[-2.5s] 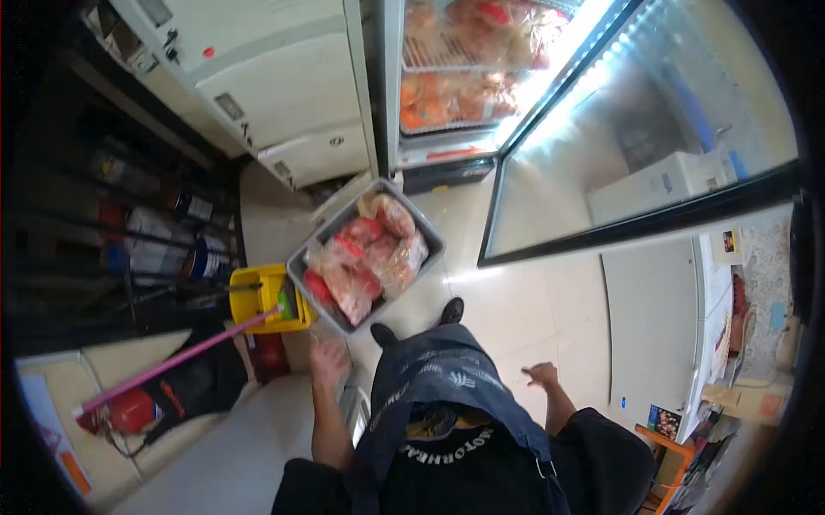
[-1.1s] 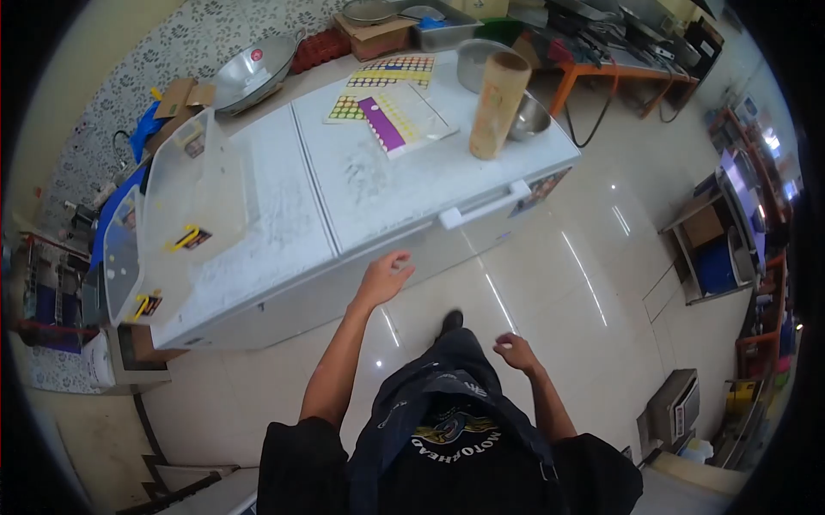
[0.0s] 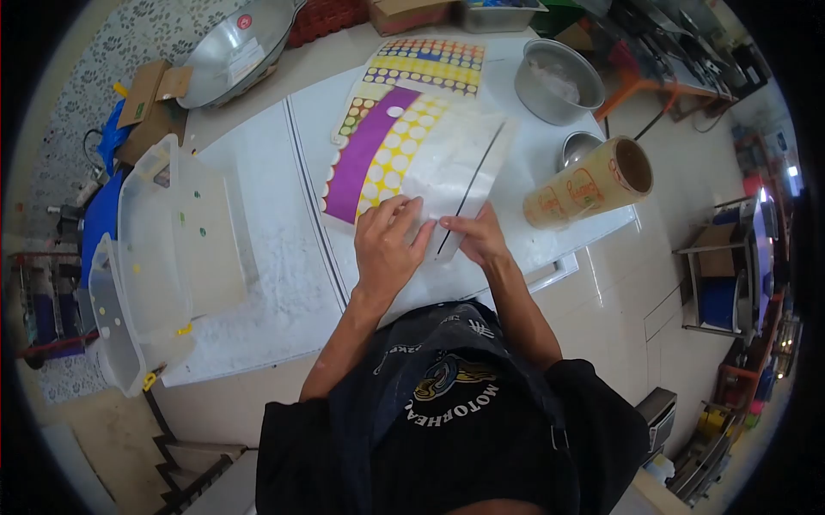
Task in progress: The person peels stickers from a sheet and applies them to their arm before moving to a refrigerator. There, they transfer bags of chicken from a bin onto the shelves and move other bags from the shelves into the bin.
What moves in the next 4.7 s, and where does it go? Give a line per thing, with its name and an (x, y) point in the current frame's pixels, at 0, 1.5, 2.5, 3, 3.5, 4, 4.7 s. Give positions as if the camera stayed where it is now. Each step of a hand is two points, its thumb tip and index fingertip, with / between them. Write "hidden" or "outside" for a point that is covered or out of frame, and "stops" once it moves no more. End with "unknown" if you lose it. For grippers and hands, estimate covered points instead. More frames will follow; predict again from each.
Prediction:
purple, yellow and white sticker sheet: (415, 165) (424, 208) (405, 221) (389, 225) (379, 204) (384, 210) (392, 194)
left hand: (428, 224)/(421, 206) (401, 232)/(400, 228) (293, 184)/(311, 164) (409, 238)/(403, 219) (412, 238)/(398, 223) (392, 235)/(387, 224) (395, 232)/(390, 222)
right hand: (445, 221)/(440, 192) (425, 233)/(416, 225) (382, 292)/(381, 289) (422, 226)/(443, 203) (420, 223)/(413, 219) (406, 234)/(402, 222) (408, 228)/(401, 214)

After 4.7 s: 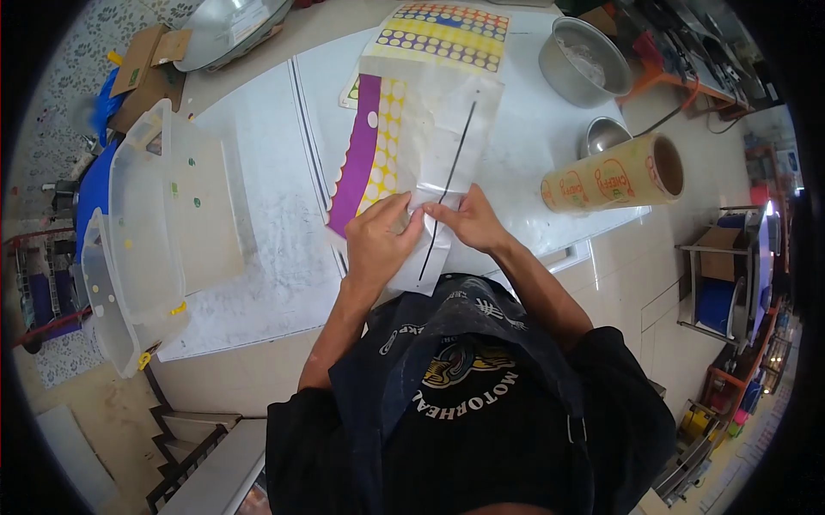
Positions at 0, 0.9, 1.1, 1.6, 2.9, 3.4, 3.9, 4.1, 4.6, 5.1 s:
purple, yellow and white sticker sheet: (412, 167) (413, 182) (412, 181) (412, 181) (408, 173) (410, 177) (423, 175) (411, 192) stops
round white sticker: hidden hidden hidden (384, 248) hidden hidden (348, 316) stops
left hand: (412, 209)/(407, 197) (407, 209)/(402, 199) (403, 209)/(402, 198) (303, 163)/(336, 133) (420, 195)/(413, 180) (416, 203)/(413, 191) (379, 191)/(382, 184) (388, 202)/(392, 194) (245, 245)/(263, 203) (345, 492)/(325, 467)
right hand: (426, 205)/(419, 189) (449, 192)/(451, 181) (446, 187)/(449, 178) (380, 252)/(378, 248) (427, 195)/(424, 185) (431, 197)/(424, 190) (461, 177)/(468, 170) (442, 178)/(448, 176) (403, 256)/(399, 249) (423, 456)/(417, 453)

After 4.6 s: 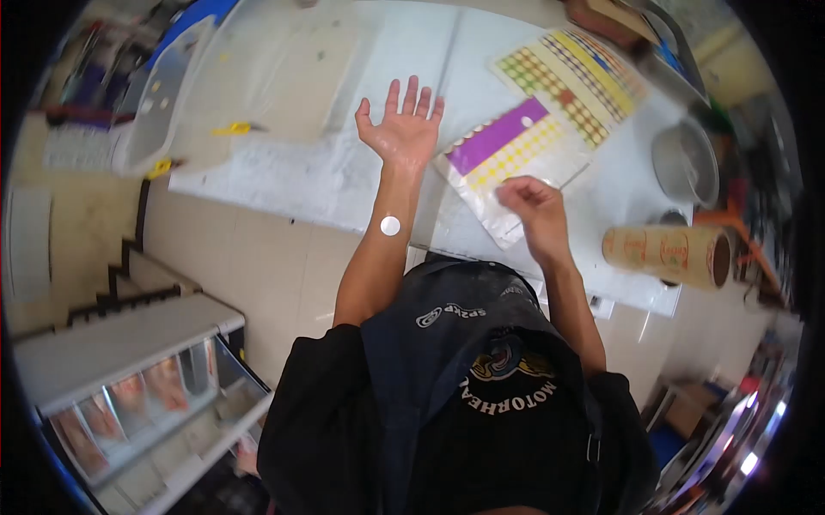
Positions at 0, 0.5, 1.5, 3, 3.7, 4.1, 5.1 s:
round white sticker: hidden hidden outside hidden hidden (236, 463) (248, 466)
pale yellowish bag of chicken: hidden hidden outside hidden (238, 448) (234, 452) (242, 446)
left hand: (365, 100)/(398, 82) (280, 399)/(278, 361) outside (158, 430)/(159, 426) (246, 460)/(250, 459) (243, 463)/(248, 463) (252, 463)/(252, 461)
right hand: (500, 194)/(498, 186) (381, 404)/(378, 399) outside (150, 402)/(151, 400) (230, 465)/(232, 464) (236, 465)/(238, 463) (247, 465)/(246, 463)

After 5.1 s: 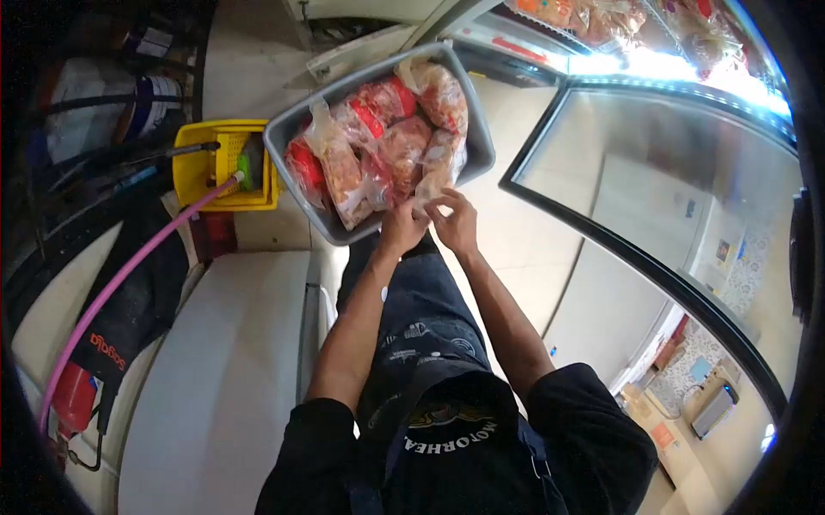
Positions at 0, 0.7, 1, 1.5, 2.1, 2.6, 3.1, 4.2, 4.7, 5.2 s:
round white sticker: hidden hidden hidden hidden (345, 326) (428, 264) (482, 201) (368, 244) (409, 174) (439, 126)
long yellowish bag of chicken: (342, 171) (342, 171) (342, 171) (342, 171) (342, 171) (341, 171) (335, 192) (373, 201) stops
red-printed bag of chicken: (351, 124) (351, 124) (351, 124) (351, 124) (351, 124) (351, 124) (351, 124) (330, 142) (325, 140) (314, 127)
left hand: (429, 211)/(421, 203) (430, 218)/(429, 214) (426, 223)/(428, 202) (271, 193)/(295, 152) (233, 219)/(272, 143) (317, 98)/(297, 104) (335, 170)/(331, 171) (290, 162)/(267, 176) (265, 177)/(269, 179) (252, 90)/(251, 96)
right hand: (430, 206)/(434, 202) (440, 214)/(444, 210) (437, 218)/(446, 214) (434, 240)/(430, 229) (350, 328)/(350, 325) (432, 267)/(433, 264) (485, 204)/(484, 203) (373, 244)/(370, 231) (408, 163)/(410, 155) (443, 128)/(444, 129)

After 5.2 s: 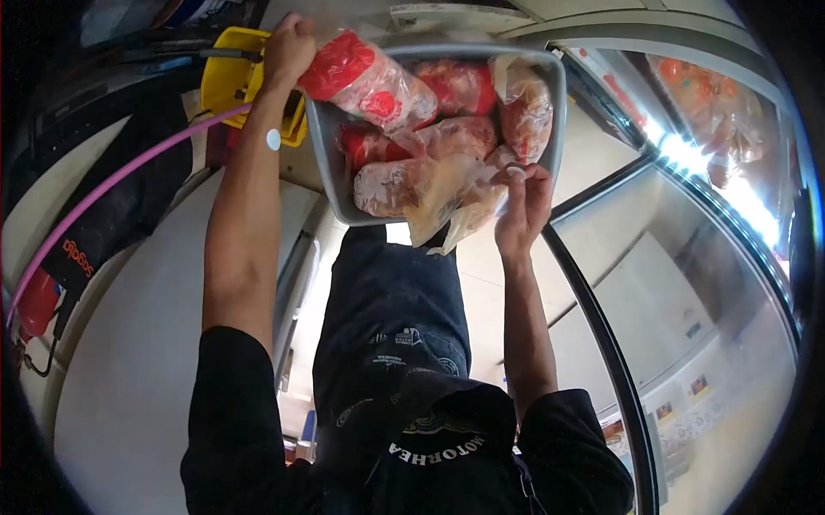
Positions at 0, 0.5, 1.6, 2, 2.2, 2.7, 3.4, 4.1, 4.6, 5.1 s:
round white sticker: (514, 169) (532, 178) hidden hidden (506, 126) (402, 206) (549, 188) hidden hidden hidden
red-printed bag of chicken: (370, 84) (377, 79) hidden hidden (373, 97) (392, 121) (394, 106) (496, 138) (527, 176) (469, 135)
red-printed bag of chicken: (455, 86) (455, 86) (455, 86) (455, 86) (455, 86) (455, 86) (455, 86) (455, 86) (433, 95) (348, 127)
left hand: (308, 20)/(306, 25) (335, 6)/(327, 3) unknown

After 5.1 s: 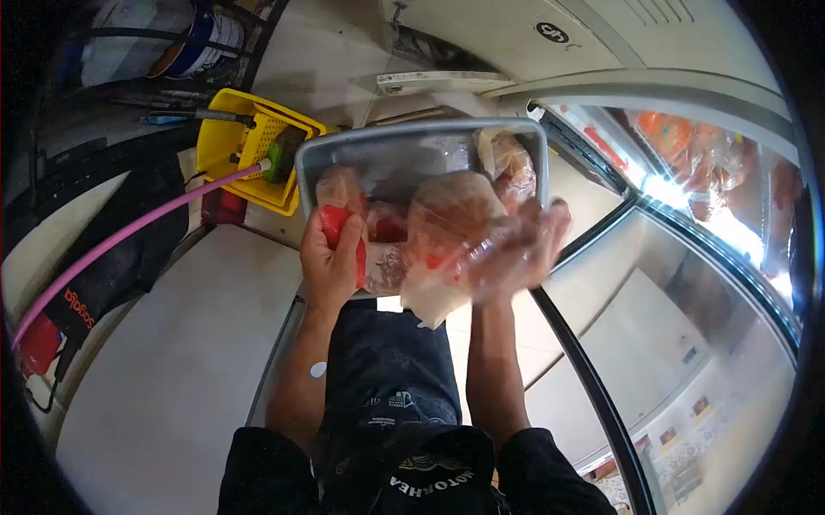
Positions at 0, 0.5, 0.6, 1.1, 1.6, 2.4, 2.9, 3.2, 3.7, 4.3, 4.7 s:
round white sticker: hidden hidden hidden (422, 234) hidden hidden hidden hidden (472, 326) stops
round white sticker: (318, 370) (318, 370) (318, 370) (318, 370) (318, 370) (318, 370) (458, 335) (552, 366) hidden hidden hidden
red-printed bag of chicken: (454, 229) (462, 197) (465, 195) (465, 212) (473, 211) (521, 263) hidden hidden hidden hidden hidden
red-printed bag of chicken: (340, 212) (391, 204) (390, 201) (397, 189) (400, 188) (429, 194) stops
left hand: (358, 218)/(353, 212) (387, 253)/(373, 225) (396, 258)/(395, 245) (423, 237)/(420, 246) (434, 241)/(429, 246) (313, 138)/(404, 84) (695, 339)/(712, 279) (731, 322)/(741, 269) (537, 293)/(544, 281) (556, 303)/(560, 294) (527, 298)/(526, 289)
right hand: (557, 217)/(545, 208) (539, 187)/(530, 190) (544, 190)/(537, 193) (433, 238)/(437, 230) (458, 224)/(464, 226) (447, 352)/(463, 335) (542, 379)/(528, 369) (643, 370)/(637, 364) unknown

